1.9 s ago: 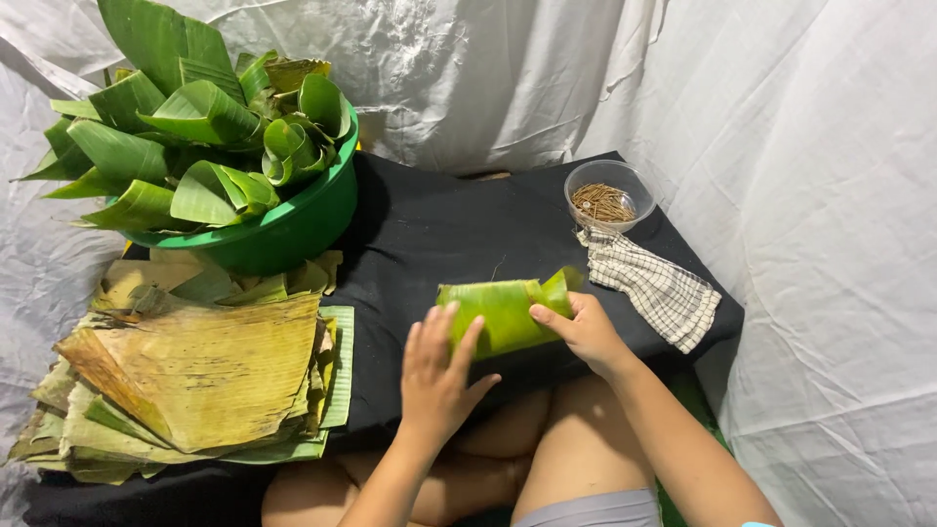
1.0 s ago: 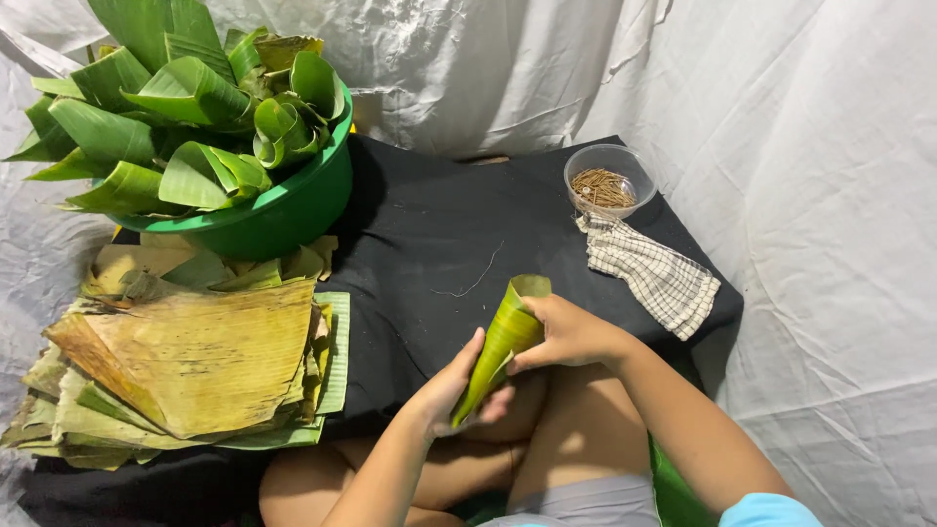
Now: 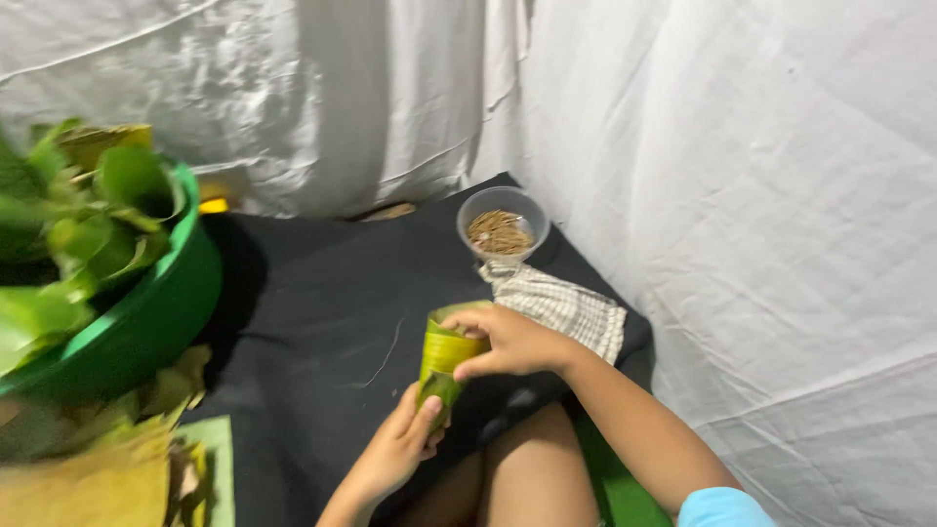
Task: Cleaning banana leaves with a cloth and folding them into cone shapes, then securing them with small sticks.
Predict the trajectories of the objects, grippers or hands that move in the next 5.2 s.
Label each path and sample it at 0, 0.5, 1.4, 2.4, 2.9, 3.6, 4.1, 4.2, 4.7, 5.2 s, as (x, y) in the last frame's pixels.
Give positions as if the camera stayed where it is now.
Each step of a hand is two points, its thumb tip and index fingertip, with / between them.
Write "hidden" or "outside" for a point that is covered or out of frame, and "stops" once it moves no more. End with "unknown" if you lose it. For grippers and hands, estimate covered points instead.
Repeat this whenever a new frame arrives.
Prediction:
yellow-green banana leaf cone: (445, 356) (443, 234) (465, 231) (459, 227) (466, 227) (465, 224) (463, 228) (463, 228) (435, 238) (402, 266)
small wooden stick: hidden hidden (527, 207) (483, 243) (488, 243) (490, 242) (485, 250) (483, 250) hidden hidden
left hand: (436, 402)/(448, 391) (457, 267)/(467, 257) (471, 263)/(480, 257) (469, 267)/(461, 255) (472, 270)/(463, 256) (476, 266)/(468, 250) (475, 273)/(470, 260) (474, 273)/(470, 260) (457, 259)/(450, 253) (413, 257)/(421, 255)
right hand: (463, 377)/(444, 337) (537, 229)/(528, 229) (534, 219)/(529, 208) (480, 248)/(484, 243) (489, 246)/(492, 241) (496, 241)/(495, 241) (491, 246)/(490, 249) (487, 247)/(488, 249) (469, 262)/(469, 243) (463, 284)/(462, 269)

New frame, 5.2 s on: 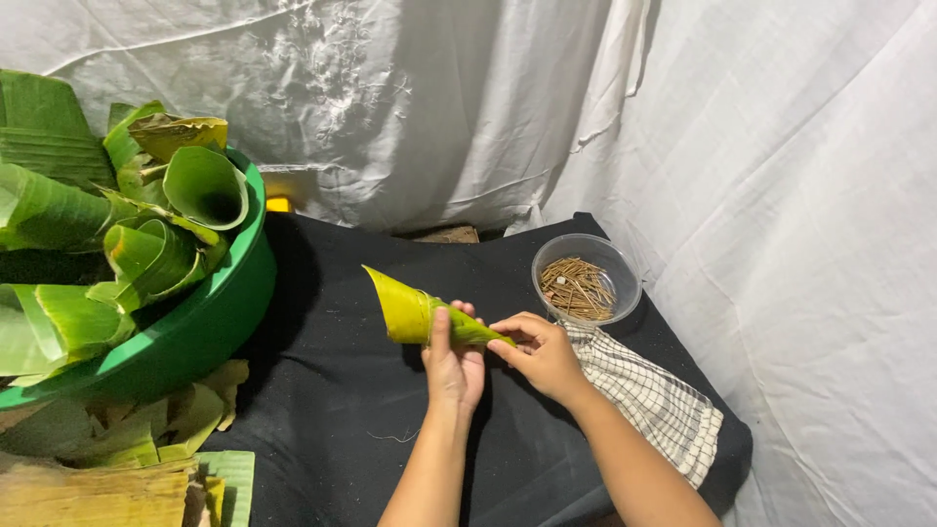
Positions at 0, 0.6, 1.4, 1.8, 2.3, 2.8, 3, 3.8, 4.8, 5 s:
yellow-green banana leaf cone: (427, 318) (449, 309) (451, 299) (456, 303) (446, 307) stops
left hand: (441, 310)/(449, 307) (444, 305)/(425, 295) (442, 309)/(425, 299) (451, 308)/(406, 297) (455, 307)/(430, 288) (455, 308)/(436, 294) (462, 310)/(439, 290) (445, 304)/(426, 297) (449, 307)/(435, 302) (455, 302)/(436, 297)
right hand: (493, 346)/(493, 329) (512, 323)/(508, 307) (514, 317)/(516, 302) (516, 329)/(514, 320) (504, 332)/(499, 310) (521, 316)/(521, 292) (513, 323)/(510, 306) (514, 324)/(522, 289) (511, 326)/(510, 311) (507, 329)/(509, 312)

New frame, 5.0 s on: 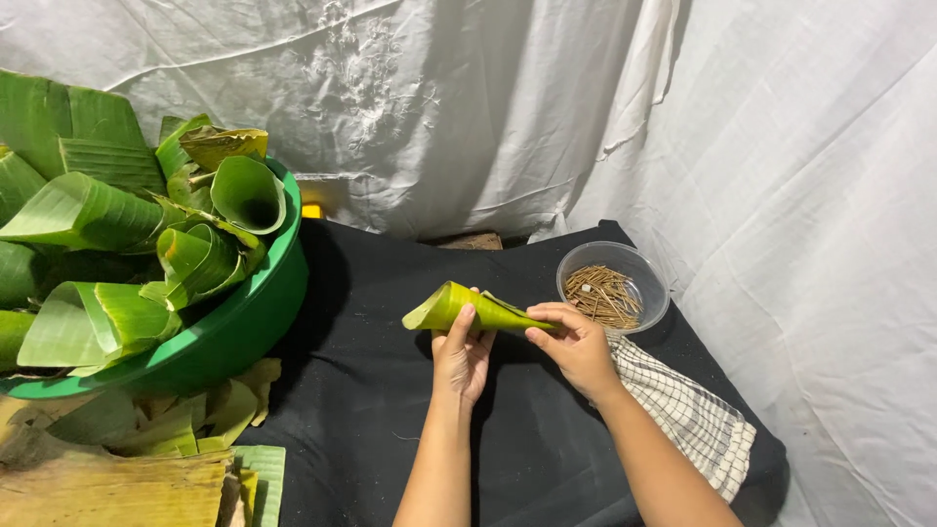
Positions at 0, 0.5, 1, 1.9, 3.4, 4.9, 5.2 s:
yellow-green banana leaf cone: (466, 309) (477, 307) (469, 310) (471, 310) (479, 309) (374, 350) (62, 354)
left hand: (476, 303)/(458, 299) (478, 304)/(459, 298) (470, 299)/(444, 297) (475, 305)/(467, 306) (493, 318)/(487, 296) (365, 428)/(333, 376) (105, 452)/(20, 403)
right hand: (527, 331)/(529, 314) (522, 336)/(527, 309) (528, 332)/(529, 312) (527, 335)/(536, 303) (540, 343)/(534, 321) (402, 411)/(401, 316) (103, 422)/(22, 291)

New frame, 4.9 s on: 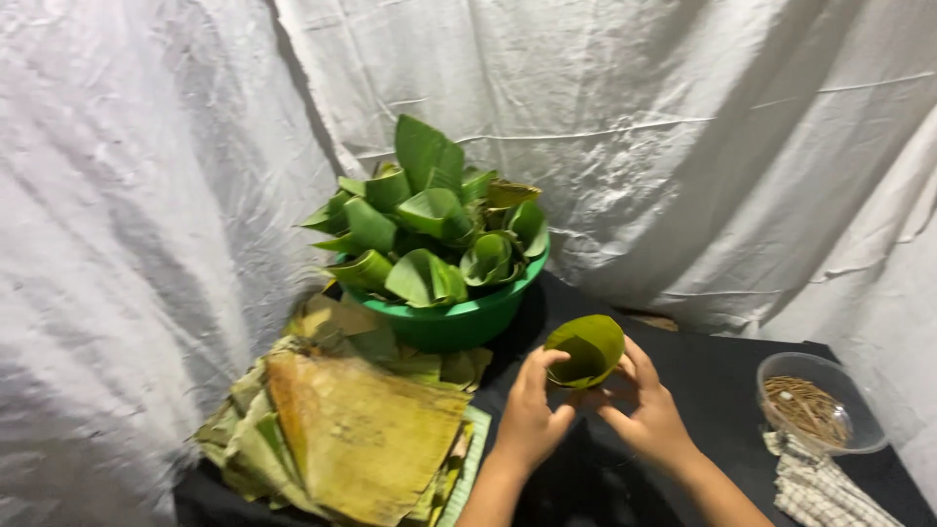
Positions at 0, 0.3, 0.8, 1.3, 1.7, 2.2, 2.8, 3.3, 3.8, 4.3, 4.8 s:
yellow-green banana leaf cone: (583, 353) (427, 282) (371, 239) (399, 267) stops
yellow-brown banana leaf piece: (366, 432) (366, 432) (366, 432) (366, 432) (351, 427) (352, 420) (387, 414) (378, 375) (340, 363) stops
pale green banana leaf piece: hidden hidden hidden hidden hidden hidden (325, 491) (325, 491) (326, 475) (344, 453) (359, 410)
streaked green banana leaf piece: hidden hidden hidden hidden hidden hidden hidden hidden hidden (397, 485) (394, 463)
left hand: (569, 406)/(565, 356) (432, 346)/(419, 298) (392, 277)/(379, 260) (363, 374)/(355, 344) (294, 441)/(269, 412) (259, 436)/(247, 406) (293, 421)/(245, 406) (301, 431)/(283, 421) (280, 456)/(255, 435) (354, 493)/(367, 420) (345, 453)/(368, 438)
right hand: (594, 407)/(616, 333) (453, 325)/(460, 238) (401, 271)/(384, 209) (443, 366)/(444, 333) (437, 438)/(450, 419) (470, 414)/(467, 405) (490, 420)/(495, 404) (468, 377)/(468, 368) (429, 445)/(447, 407) (427, 403)/(423, 405) (423, 450)/(435, 454)

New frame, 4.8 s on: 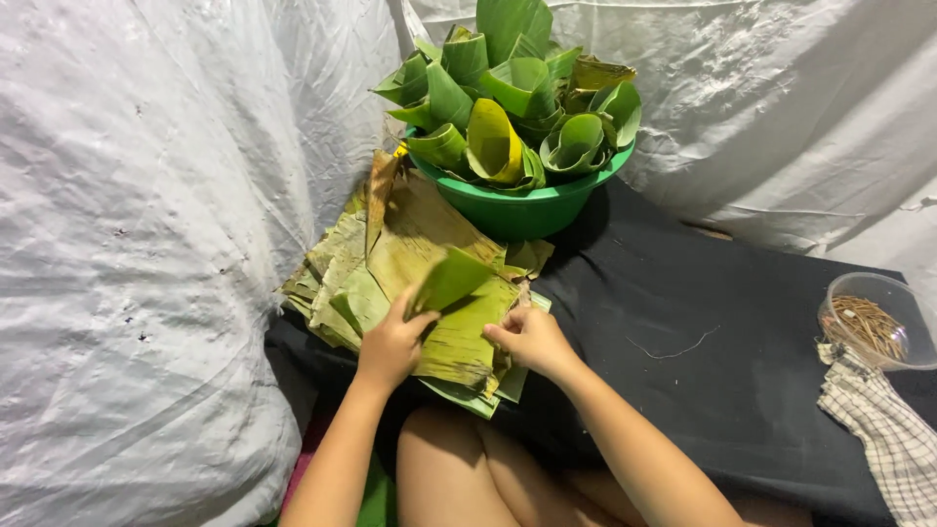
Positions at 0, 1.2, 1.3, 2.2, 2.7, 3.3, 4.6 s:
pale green banana leaf piece: (439, 285) (421, 308) stops
streaked green banana leaf piece: (466, 340) (679, 361) (694, 360) (660, 354) (660, 354) (660, 354) (737, 357)
white checkered cloth: (881, 420) (881, 420) (881, 420) (706, 346) (710, 354) (644, 355) (888, 436)
left hand: (416, 329)/(437, 317) (578, 372)/(589, 363) (590, 375)/(606, 370) (613, 388)/(599, 347) (605, 392)/(582, 337) (602, 392)/(585, 340) (604, 327)/(609, 323)
right hand: (491, 333)/(500, 338) (784, 387)/(767, 352) (806, 400)/(783, 356) (705, 347)/(698, 322) (671, 344)/(673, 314) (616, 337)/(612, 309) (802, 409)/(786, 381)

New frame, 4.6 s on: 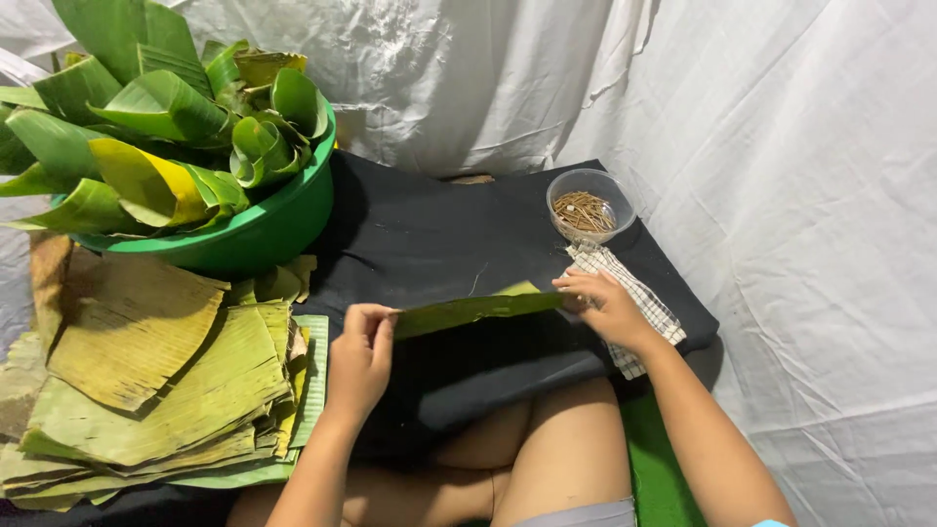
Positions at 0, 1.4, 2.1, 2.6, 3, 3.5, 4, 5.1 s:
white checkered cloth: (632, 305) (405, 333) (536, 281) (421, 329) (530, 287) (419, 334) (507, 289) (537, 305)
left hand: (387, 323)/(390, 317) (403, 382)/(393, 350) (419, 385)/(396, 345) (408, 387)/(393, 343) (418, 382)/(395, 340) (409, 387)/(391, 353) (416, 386)/(393, 343) (412, 384)/(398, 342)
right hand: (578, 311)/(559, 294) (400, 336)/(393, 311) (534, 282)/(524, 261) (406, 335)/(404, 310) (528, 291)/(521, 266) (412, 322)/(392, 304) (498, 284)/(492, 268) (528, 298)/(519, 283)

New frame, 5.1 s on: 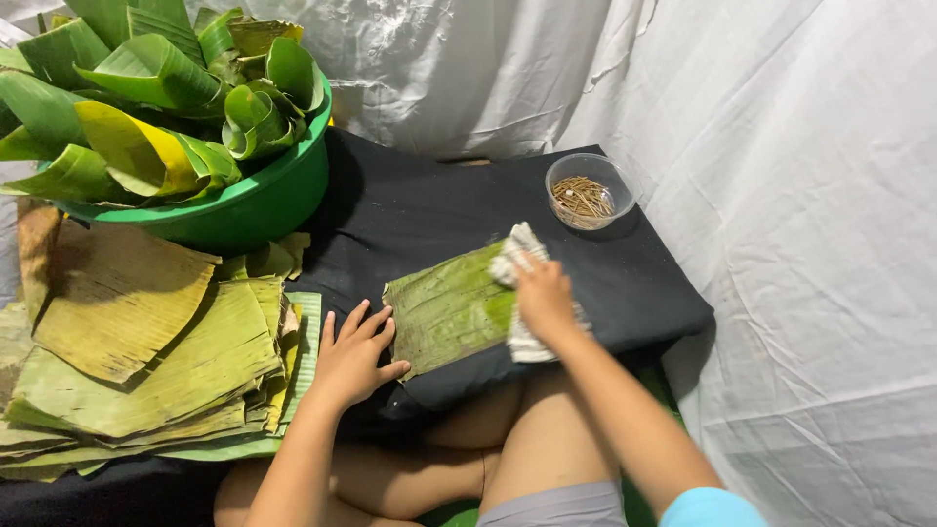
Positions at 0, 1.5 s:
streaked green banana leaf piece: (461, 307) (495, 293)
white checkered cloth: (531, 290) (614, 333)
left hand: (406, 368)/(392, 326) (425, 302)/(440, 282)
right hand: (524, 284)/(514, 269) (533, 206)/(526, 209)

